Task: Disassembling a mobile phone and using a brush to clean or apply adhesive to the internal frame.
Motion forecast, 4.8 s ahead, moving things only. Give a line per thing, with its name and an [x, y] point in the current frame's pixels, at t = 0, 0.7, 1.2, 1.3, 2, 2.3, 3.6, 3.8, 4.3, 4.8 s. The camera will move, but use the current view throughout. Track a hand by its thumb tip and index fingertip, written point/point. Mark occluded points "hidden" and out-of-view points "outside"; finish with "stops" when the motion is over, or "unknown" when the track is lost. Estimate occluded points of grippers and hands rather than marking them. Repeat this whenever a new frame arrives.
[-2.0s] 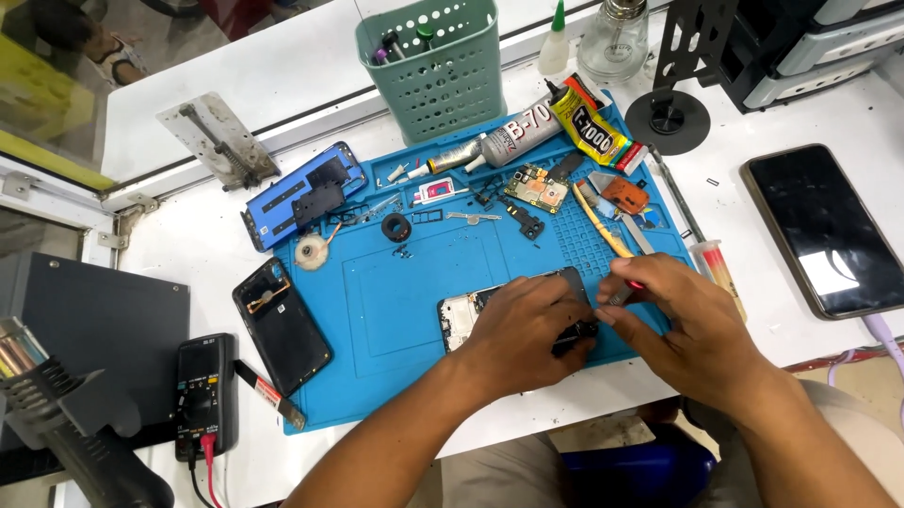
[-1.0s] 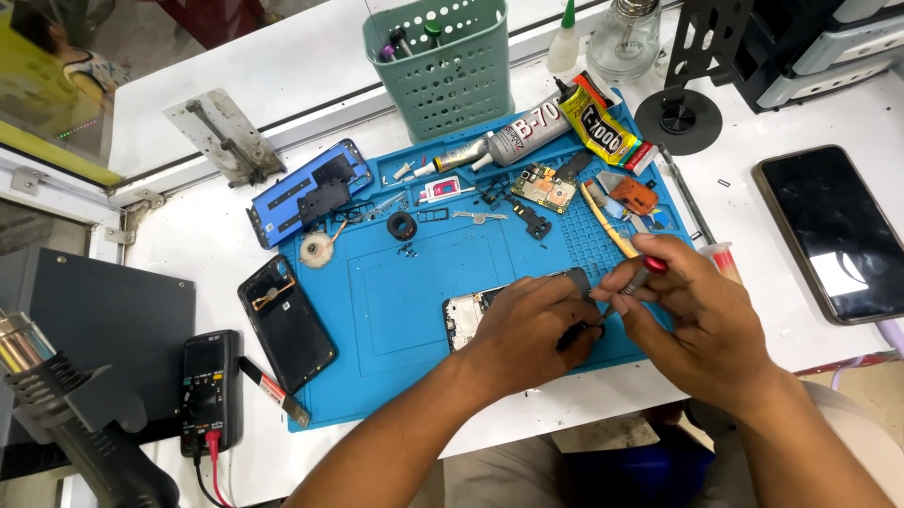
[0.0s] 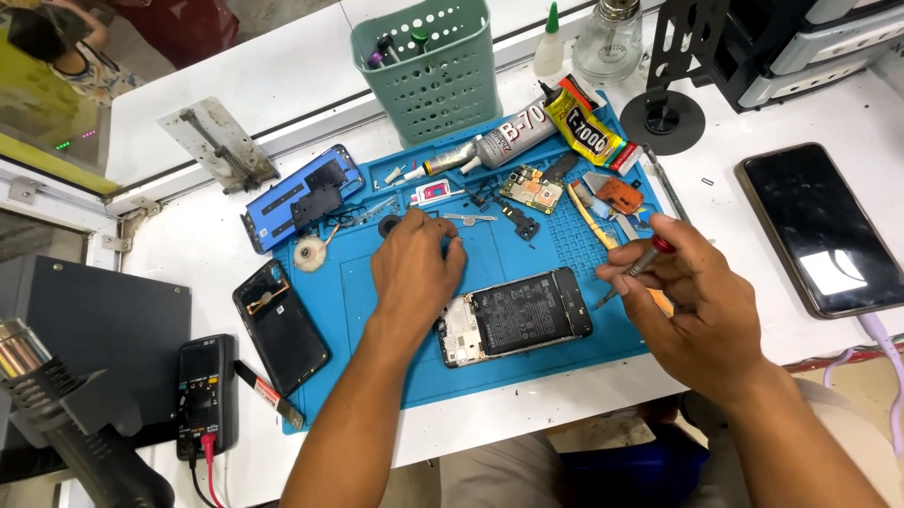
opened phone body with exposed battery: [514, 317] [523, 312] [532, 309] [531, 304] [531, 290] [526, 290] [516, 284] [518, 285] [526, 288] [527, 291]
red-capped precision screwdriver: [630, 274] [698, 251] [614, 259] [610, 256] [608, 249] [586, 264] [604, 267] [603, 267] [603, 239] [603, 239]
left hand: [456, 240]/[453, 234] [557, 355]/[521, 272] [551, 351]/[523, 281] [551, 345]/[524, 276] [551, 298]/[522, 251] [545, 291]/[518, 249] [532, 283]/[500, 252] [536, 285]/[504, 253] [542, 292]/[511, 259] [545, 294]/[515, 260]
right hand: [625, 289]/[657, 224] [681, 263]/[676, 230] [607, 288]/[592, 271] [605, 288]/[592, 272] [605, 278]/[590, 262] [602, 277]/[587, 256] [604, 282]/[617, 262] [607, 281]/[616, 259] [591, 275]/[591, 243] [581, 274]/[579, 246]

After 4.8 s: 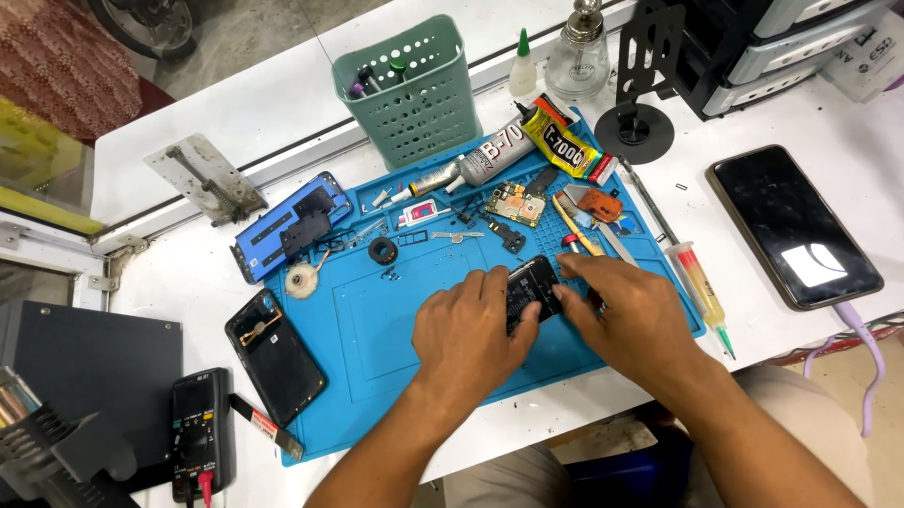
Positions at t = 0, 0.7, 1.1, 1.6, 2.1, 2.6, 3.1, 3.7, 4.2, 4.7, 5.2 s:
opened phone body with exposed battery: [516, 303] [517, 301] [522, 301] [523, 299] [513, 299] [524, 296] [541, 314] [545, 315] [552, 320] stops
left hand: [533, 306]/[502, 275] [534, 306]/[504, 273] [530, 305]/[507, 274] [531, 303]/[510, 274] [531, 296]/[503, 265] [531, 306]/[498, 298] [520, 308]/[510, 314] [515, 308]/[512, 316] [520, 316]/[526, 316] [528, 320]/[536, 323] [523, 320]/[538, 326]
right hand: [566, 284]/[562, 256] [554, 290]/[554, 260] [546, 287]/[554, 259] [551, 288]/[555, 260] [571, 275]/[563, 250] [574, 300]/[563, 236] [573, 318]/[542, 258] [581, 317]/[548, 281] [588, 324]/[565, 311] [594, 337]/[576, 316] [592, 340]/[577, 317]

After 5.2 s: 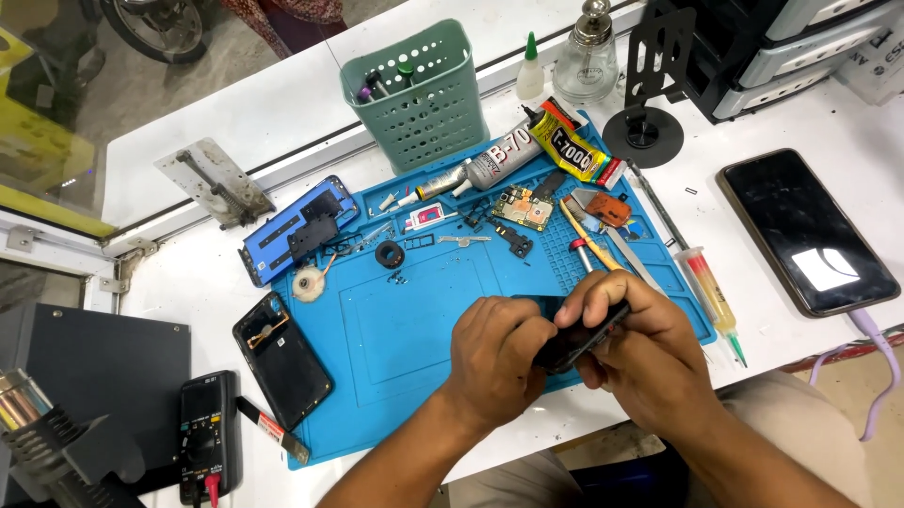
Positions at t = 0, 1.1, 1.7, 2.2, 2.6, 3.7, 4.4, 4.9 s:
opened phone body with exposed battery: [565, 330] [542, 303] [522, 313] [503, 341] [515, 327] [509, 338] stops
small black speaker module: hidden hidden [552, 286] [607, 252] [643, 219] [543, 289] [524, 268] [523, 272]
left hand: [531, 326]/[547, 332] [540, 317]/[520, 296] [534, 296]/[501, 242] [527, 316]/[511, 277] [557, 369]/[521, 285] [533, 290]/[537, 275] [531, 287]/[539, 293] [533, 293]/[534, 302]
right hand: [602, 346]/[587, 323] [577, 304]/[608, 261] [579, 298]/[592, 292] [640, 253]/[653, 247] [663, 242]/[679, 240] [583, 296]/[558, 286] [567, 300]/[558, 279] [566, 298]/[552, 279]

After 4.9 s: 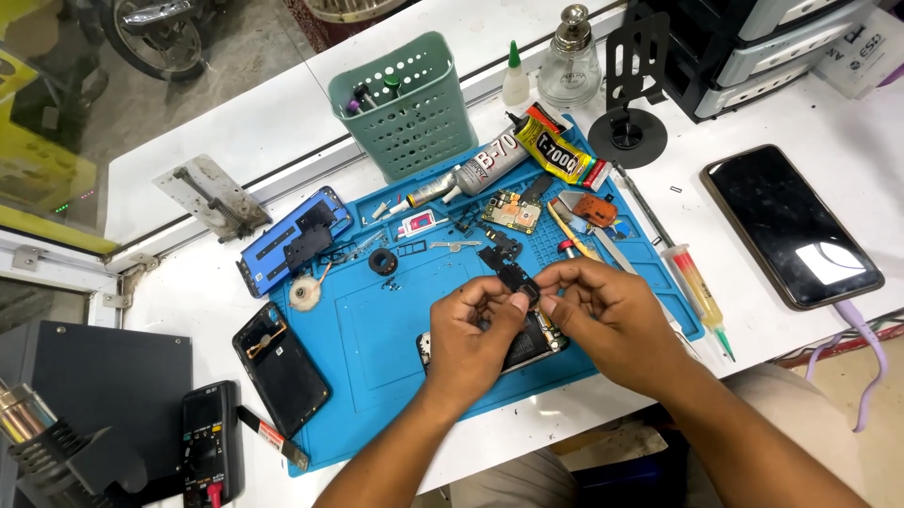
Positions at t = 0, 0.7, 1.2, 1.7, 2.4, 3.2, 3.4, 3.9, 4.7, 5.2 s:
small black speaker module: [510, 274] [486, 264] [488, 265] [480, 258] [457, 244] [446, 243] [455, 246] [470, 259] [460, 241] [480, 241]
yellow toothbrush: [582, 247] [598, 264] [604, 267] [595, 244] [549, 277] [545, 279] [540, 286] [538, 274] [542, 288] [614, 174]
left hand: [520, 295]/[522, 303] [489, 285]/[497, 294] [505, 288]/[507, 295] [484, 283]/[498, 289] [463, 269]/[474, 268] [440, 257]/[455, 280] [446, 260]/[459, 281] [463, 265]/[475, 286] [456, 258]/[467, 280] [480, 267]/[488, 287]
right hand: [552, 298]/[539, 280] [609, 273]/[608, 256] [612, 274]/[621, 265] [608, 261]/[613, 252] [569, 289]/[570, 327] [567, 290]/[535, 277] [560, 295]/[529, 281] [557, 291]/[530, 280] [564, 297]/[533, 288] [623, 209]/[606, 178]

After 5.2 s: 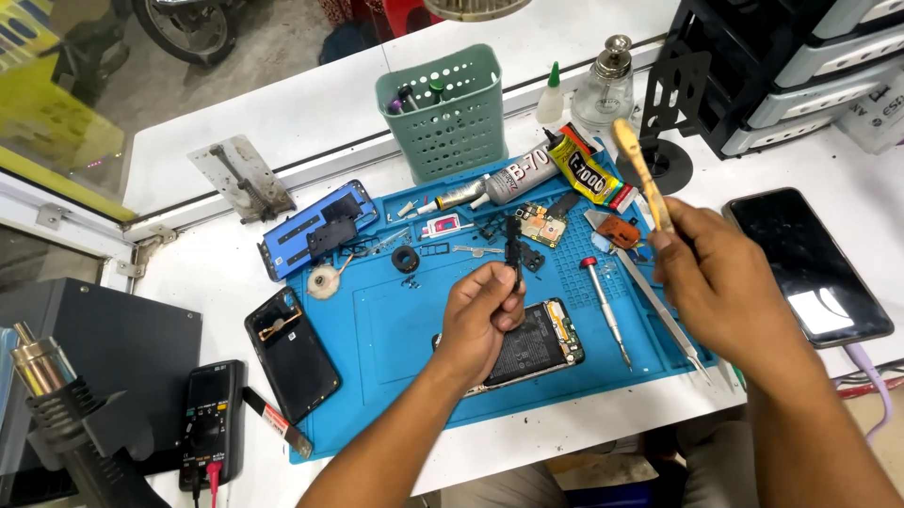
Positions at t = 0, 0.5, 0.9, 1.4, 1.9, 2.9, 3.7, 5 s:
yellow toothbrush: [654, 198] [640, 71] [624, 66] [621, 69] [627, 76] [642, 49] [662, 19] [667, 41]
right hand: [661, 231]/[643, 201] [671, 109]/[648, 111] [671, 120]/[640, 108] [661, 111]/[638, 108] [660, 109]/[632, 92] [656, 65]/[656, 73] [682, 31]/[667, 24] [702, 62]/[684, 84]

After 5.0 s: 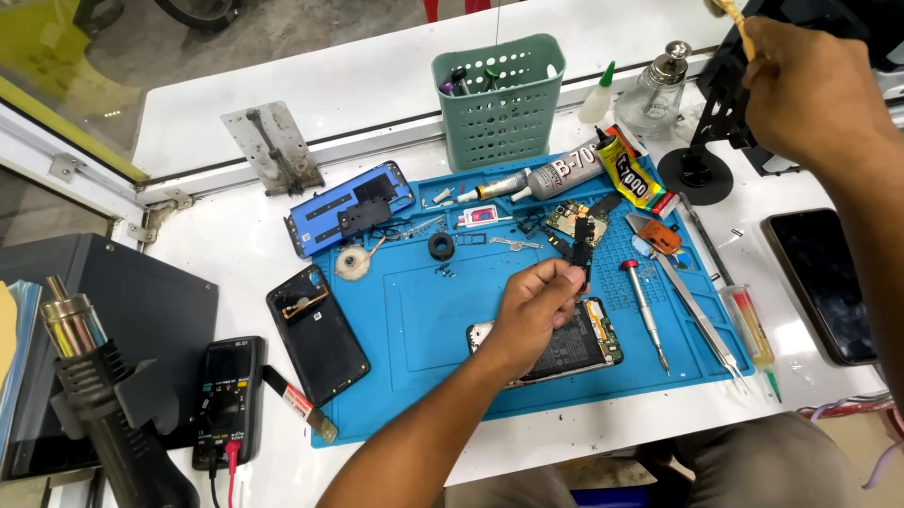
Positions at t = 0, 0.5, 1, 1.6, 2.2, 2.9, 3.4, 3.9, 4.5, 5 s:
small black speaker module: [582, 248] [582, 248] [578, 248] [542, 229] [560, 238] [567, 249] stops
yellow toothbrush: [747, 45] [734, 70] [735, 69] [658, 245] [621, 284] [635, 282] [609, 304] [620, 289] [613, 306] [623, 288]
left hand: [576, 273]/[570, 298] [576, 272]/[569, 298] [574, 272]/[570, 297] [543, 252]/[556, 270] [551, 257]/[557, 283] stops
right hand: [781, 70]/[757, 90] [773, 76]/[734, 73] [770, 87]/[736, 67] [674, 276]/[654, 226] [646, 321]/[630, 274] [654, 317]/[641, 271] [638, 334]/[619, 287] [641, 326]/[625, 282] [638, 332]/[622, 284] [646, 323]/[633, 277]

